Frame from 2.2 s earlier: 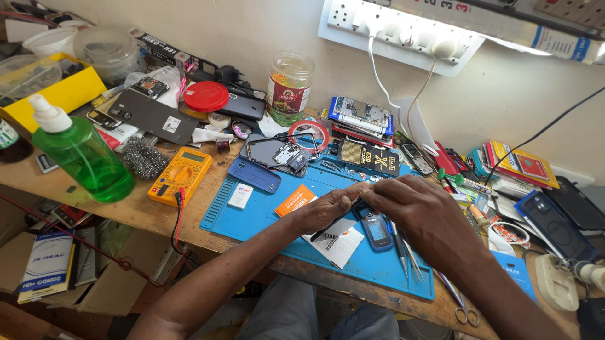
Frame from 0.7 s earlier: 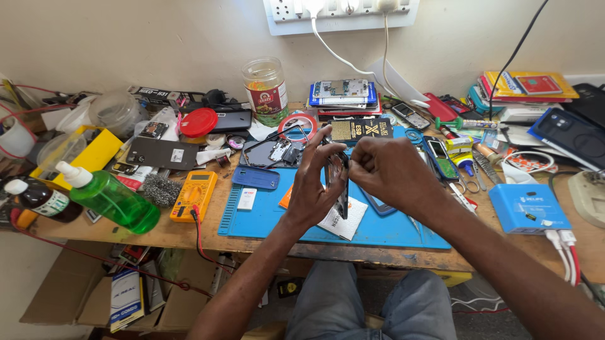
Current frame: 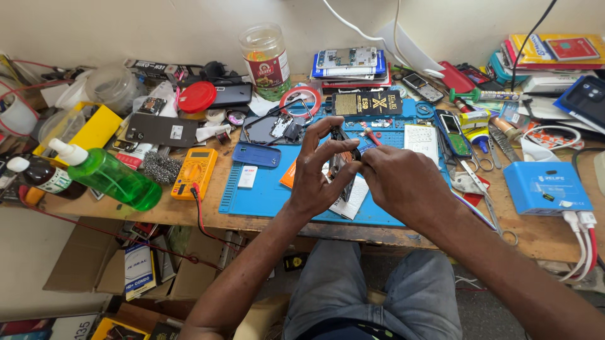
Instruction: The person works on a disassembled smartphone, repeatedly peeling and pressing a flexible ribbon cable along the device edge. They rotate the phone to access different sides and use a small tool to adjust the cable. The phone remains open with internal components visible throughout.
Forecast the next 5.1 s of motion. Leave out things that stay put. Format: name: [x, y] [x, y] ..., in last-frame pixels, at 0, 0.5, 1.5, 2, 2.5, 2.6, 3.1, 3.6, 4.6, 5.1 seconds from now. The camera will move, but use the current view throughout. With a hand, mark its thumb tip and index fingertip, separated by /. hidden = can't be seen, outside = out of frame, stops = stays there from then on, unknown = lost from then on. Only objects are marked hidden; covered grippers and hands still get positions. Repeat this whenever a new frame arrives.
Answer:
opened smartphone body: [339, 162] [338, 163] [338, 164] [335, 168] [336, 166] [337, 165] [337, 162] [349, 176] [348, 175] [342, 185]
phone display panel with ribbon cable: [347, 168] [347, 170] [346, 169] [342, 172] [344, 169] [345, 169] [346, 165] [359, 176] [353, 178] [346, 189]
left hand: [357, 166]/[355, 145] [355, 165]/[347, 146] [356, 172]/[351, 157] [349, 168]/[343, 152] [351, 172]/[347, 156] [351, 174]/[348, 157] [354, 181]/[346, 155] [361, 196]/[344, 159] [346, 193]/[355, 135] [345, 197]/[369, 142]
right hand: [362, 170]/[369, 164] [357, 178]/[362, 168] [356, 186]/[363, 183] [353, 207]/[354, 207] [351, 188]/[359, 187] [351, 186]/[359, 185] [358, 180]/[363, 175] [369, 185]/[383, 188] [416, 160]/[416, 147] [388, 163]/[372, 156]

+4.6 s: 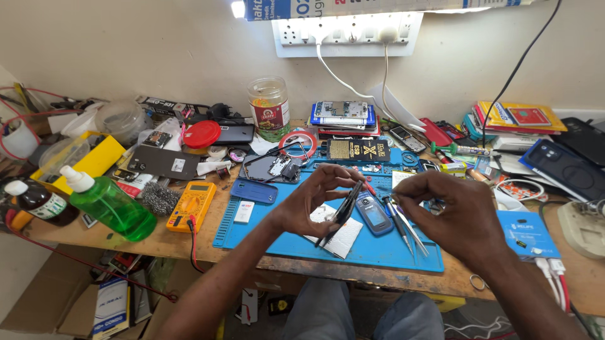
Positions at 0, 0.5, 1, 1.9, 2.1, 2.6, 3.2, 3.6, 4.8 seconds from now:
opened smartphone body: [341, 213] [335, 223] [335, 223] [332, 215] [320, 212] [327, 201] [329, 198] [330, 195] [325, 199]
phone display panel with ribbon cable: [346, 216] [339, 227] [338, 226] [335, 217] [324, 215] [327, 210] stops
left hand: [338, 231]/[349, 176] [338, 234]/[362, 183] [337, 231]/[360, 181] [326, 223]/[352, 189] [305, 201]/[337, 185] [315, 193]/[342, 184] [322, 185]/[349, 181] [320, 183]/[351, 182] [333, 187]/[331, 176]
right hand: [404, 202]/[404, 189] [379, 204]/[364, 196] [383, 208]/[361, 195] [377, 196]/[366, 184] [358, 195]/[345, 186] [361, 193]/[344, 183] [366, 191]/[354, 181] [361, 184]/[357, 177] [351, 186]/[348, 179]

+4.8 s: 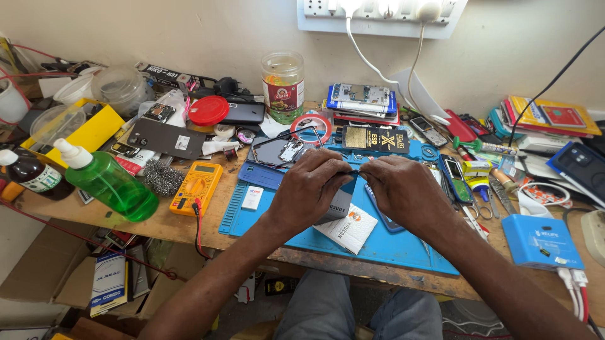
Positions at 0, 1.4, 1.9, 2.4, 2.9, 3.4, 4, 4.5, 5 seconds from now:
phone display panel with ribbon cable: [337, 200] [329, 197] [327, 198] [328, 197] [325, 198] [327, 201] [331, 201] [335, 204] [339, 208]
left hand: [348, 179]/[347, 168] [323, 169]/[346, 166] [322, 172]/[347, 170] [323, 167]/[347, 165] [319, 168]/[343, 166] [320, 175]/[345, 173] [328, 177]/[351, 174] [317, 205]/[332, 180] [336, 226]/[334, 198]
right hand: [367, 179]/[363, 171] [356, 176]/[359, 174] [356, 183]/[361, 183] [353, 192]/[357, 192] [353, 191]/[354, 187] [356, 199]/[356, 194] [364, 187]/[364, 184] [369, 195]/[364, 184] [374, 205]/[367, 194]

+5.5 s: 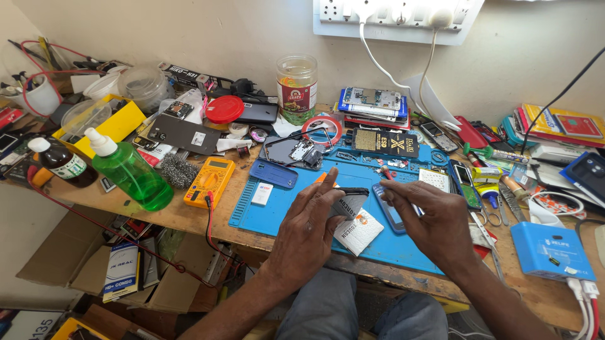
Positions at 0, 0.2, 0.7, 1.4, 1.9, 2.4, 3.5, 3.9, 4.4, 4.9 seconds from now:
opened smartphone body: [347, 198] [347, 197] [347, 197] [351, 196] [352, 191] [352, 190] [351, 189] [341, 186] [341, 187] [337, 189]
phone display panel with ribbon cable: [347, 206] [347, 206] [347, 207] [352, 206] [353, 203] [352, 203] [351, 199] [340, 197] [340, 199] [335, 200]
left hand: [343, 219]/[339, 194] [340, 210]/[332, 194] [338, 205]/[329, 195] [344, 205]/[335, 197] [349, 205]/[345, 190] [346, 199]/[342, 191] [344, 199]/[344, 181] [334, 187]/[333, 175] stops
right hand: [389, 199]/[384, 182] [381, 198]/[377, 185] [384, 200]/[378, 187] [388, 195]/[386, 184] [389, 194]/[385, 182] [387, 189]/[378, 173] [379, 193]/[379, 187] [363, 197]/[362, 188] [364, 213]/[365, 214] [359, 215]/[358, 215]

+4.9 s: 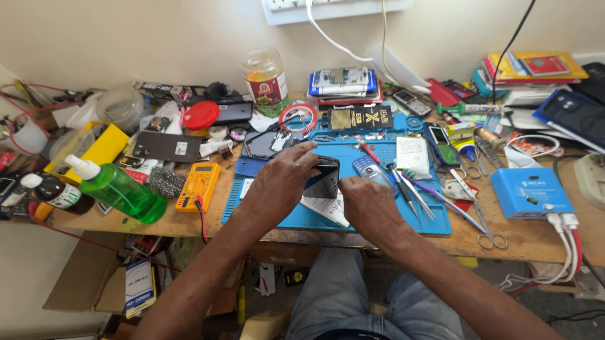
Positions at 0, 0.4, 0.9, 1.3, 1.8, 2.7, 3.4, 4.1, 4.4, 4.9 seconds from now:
opened smartphone body: [321, 172] [318, 180] [319, 192] [319, 197] [316, 199] [314, 200] [319, 192] [314, 179] [311, 179] [307, 167]
phone display panel with ribbon cable: [321, 182] [319, 189] [318, 198] [317, 203] [315, 207] [313, 209] [319, 200] [314, 190] [311, 188] [308, 171]
left hand: [314, 171]/[314, 161] [312, 186]/[311, 175] [309, 203]/[305, 195] [309, 208]/[307, 198] [304, 214]/[318, 203] [300, 213]/[311, 206] [309, 202]/[316, 196] [316, 188]/[311, 174] [310, 186]/[306, 172] [301, 162]/[294, 156]
right hand: [350, 192]/[349, 193] [340, 199]/[341, 192] [352, 205]/[354, 199] [347, 208]/[350, 201] [345, 214]/[349, 204] [348, 226]/[343, 213] [350, 217]/[345, 206] [343, 204]/[342, 203] [343, 213]/[339, 210] [344, 193]/[353, 156]

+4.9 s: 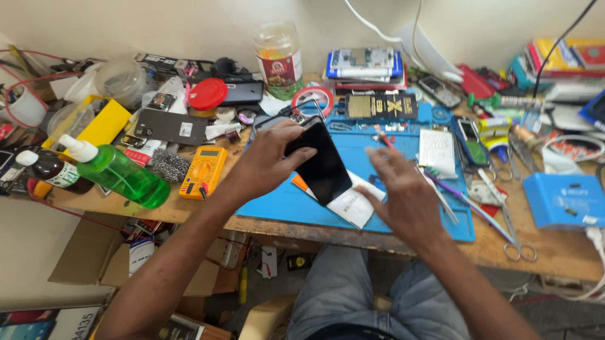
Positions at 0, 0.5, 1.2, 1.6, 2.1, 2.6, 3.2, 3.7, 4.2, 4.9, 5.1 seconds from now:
opened smartphone body: [319, 160] [323, 172] [312, 174] [309, 174] [371, 177] [369, 184] [373, 181] [358, 164] [323, 149] [313, 162] [313, 162]
phone display panel with ribbon cable: [320, 163] [354, 164] [408, 162] [403, 162] [414, 143] [406, 145] [406, 144] [412, 171] [402, 157] [422, 158] [415, 161]
left hand: [313, 154]/[305, 146] [340, 141]/[338, 149] [369, 196]/[356, 117] [373, 197]/[363, 114] [389, 189]/[394, 148] [383, 214]/[381, 179] [377, 202]/[387, 183] [384, 214]/[366, 172] [359, 207]/[354, 156] [314, 175]/[299, 152] [365, 192]/[357, 151]
right hand: [356, 189]/[369, 149] [354, 196]/[377, 142] [381, 204]/[397, 147] [380, 205]/[389, 157] [400, 203]/[407, 153] [424, 206]/[400, 162] [423, 204]/[393, 165] [398, 194]/[397, 151] [387, 202]/[386, 173] [453, 170]/[408, 152] [446, 173]/[406, 156]

